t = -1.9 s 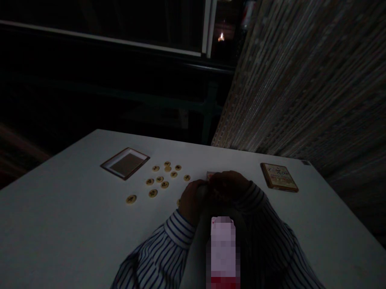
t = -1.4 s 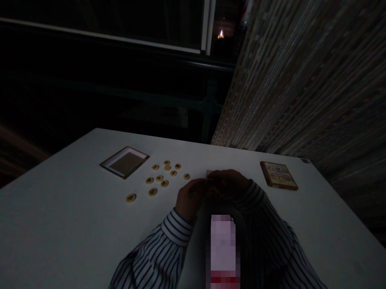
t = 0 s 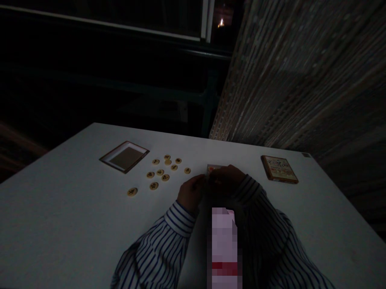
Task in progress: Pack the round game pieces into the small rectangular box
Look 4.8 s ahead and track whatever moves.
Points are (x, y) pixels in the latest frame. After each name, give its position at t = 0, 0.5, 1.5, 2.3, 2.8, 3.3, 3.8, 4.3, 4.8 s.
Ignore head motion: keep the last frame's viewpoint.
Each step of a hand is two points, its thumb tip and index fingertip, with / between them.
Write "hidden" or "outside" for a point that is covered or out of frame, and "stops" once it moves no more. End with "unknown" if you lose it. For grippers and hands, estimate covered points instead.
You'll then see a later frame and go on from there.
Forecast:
left hand: (205, 182)/(205, 176) (206, 184)/(207, 178) (207, 184)/(208, 179) (207, 184)/(208, 180) (205, 184)/(206, 178) (201, 183)/(204, 179) (190, 183)/(192, 178) (139, 174)/(141, 170) (120, 182)/(123, 178)
right hand: (213, 184)/(213, 182) (212, 183)/(212, 181) (212, 186)/(214, 186) (211, 185)/(215, 185) (213, 185)/(215, 185) (215, 182)/(218, 181) (212, 175)/(211, 174) (197, 171)/(194, 169) (173, 170)/(174, 168)

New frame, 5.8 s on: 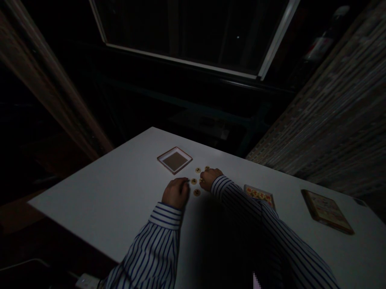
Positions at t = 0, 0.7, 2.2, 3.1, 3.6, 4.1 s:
round wooden game piece: (201, 181) (213, 179) (249, 190) (249, 192) (249, 192) hidden
left hand: (187, 184)/(189, 180) (200, 183)/(200, 178) (257, 193)/(254, 190) (253, 196)/(250, 191) (253, 195)/(250, 191) (254, 196)/(253, 192)
right hand: (201, 183)/(203, 179) (211, 183)/(213, 177) (252, 191)/(250, 188) (257, 194)/(252, 191) (256, 198)/(250, 191) (255, 198)/(252, 196)

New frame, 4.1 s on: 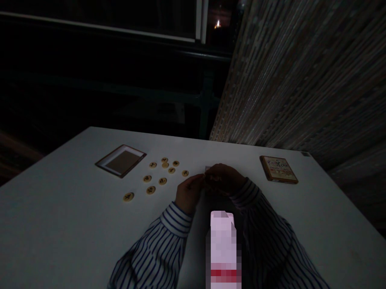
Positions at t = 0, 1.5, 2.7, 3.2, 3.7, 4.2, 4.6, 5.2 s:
left hand: (204, 180)/(206, 175) (203, 187)/(205, 181) (205, 187)/(208, 181) (205, 188)/(208, 182) (205, 188)/(208, 182) (205, 187)/(207, 181) (197, 190)/(199, 182) (169, 191)/(167, 184)

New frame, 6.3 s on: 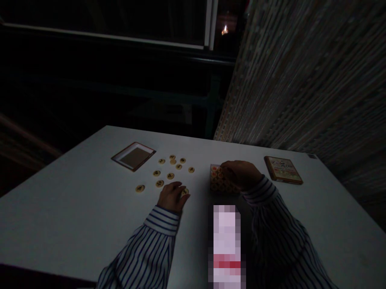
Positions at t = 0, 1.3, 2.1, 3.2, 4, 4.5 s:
round wooden game piece: (184, 192) (200, 180) hidden hidden hidden hidden
left hand: (188, 196)/(185, 188) (207, 183)/(201, 178) (216, 177)/(214, 175) (212, 174)/(215, 172) (212, 175)/(214, 174) (210, 173)/(213, 173)
right hand: (223, 169)/(221, 168) (225, 170)/(222, 167) (221, 173)/(219, 170) (217, 178)/(215, 175) (217, 179)/(216, 175) (219, 177)/(218, 174)

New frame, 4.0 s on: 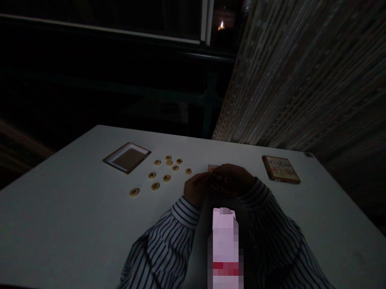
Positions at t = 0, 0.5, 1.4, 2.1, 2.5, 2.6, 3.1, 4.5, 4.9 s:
left hand: (210, 177)/(212, 175) (208, 175)/(211, 175) (205, 178)/(206, 176) (205, 178)/(206, 176) (205, 178)/(206, 176) (205, 179)/(206, 176) (205, 178)/(206, 176) (205, 179)/(207, 177) (196, 174)/(197, 171)
right hand: (215, 181)/(214, 177) (217, 179)/(216, 175) (218, 183)/(219, 180) (218, 185)/(219, 181) (219, 186)/(220, 182) (219, 186)/(221, 183) (219, 184)/(220, 183) (221, 182)/(221, 181) (221, 174)/(222, 175)

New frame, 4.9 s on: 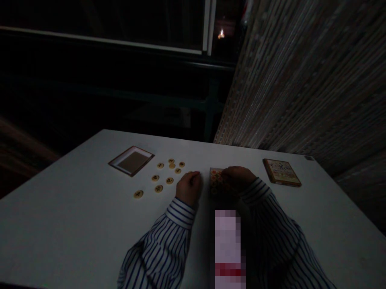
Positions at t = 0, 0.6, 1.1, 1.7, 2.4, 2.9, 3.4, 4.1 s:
round wooden game piece: (178, 170) (178, 170) (178, 169) (183, 166) (202, 172) (208, 176) (214, 174) (213, 173)
left hand: (199, 177)/(200, 174) (178, 173)/(177, 166) (178, 173)/(178, 169) (184, 169)/(182, 162) (206, 175)/(201, 167) (214, 176)/(209, 172) (212, 177)/(211, 175) (212, 176)/(215, 174)
right hand: (224, 177)/(224, 178) (200, 172)/(200, 172) (196, 173)/(195, 172) (206, 172)/(205, 170) (220, 172)/(217, 168) (225, 170)/(221, 166) (221, 176)/(217, 171) (217, 181)/(213, 174)

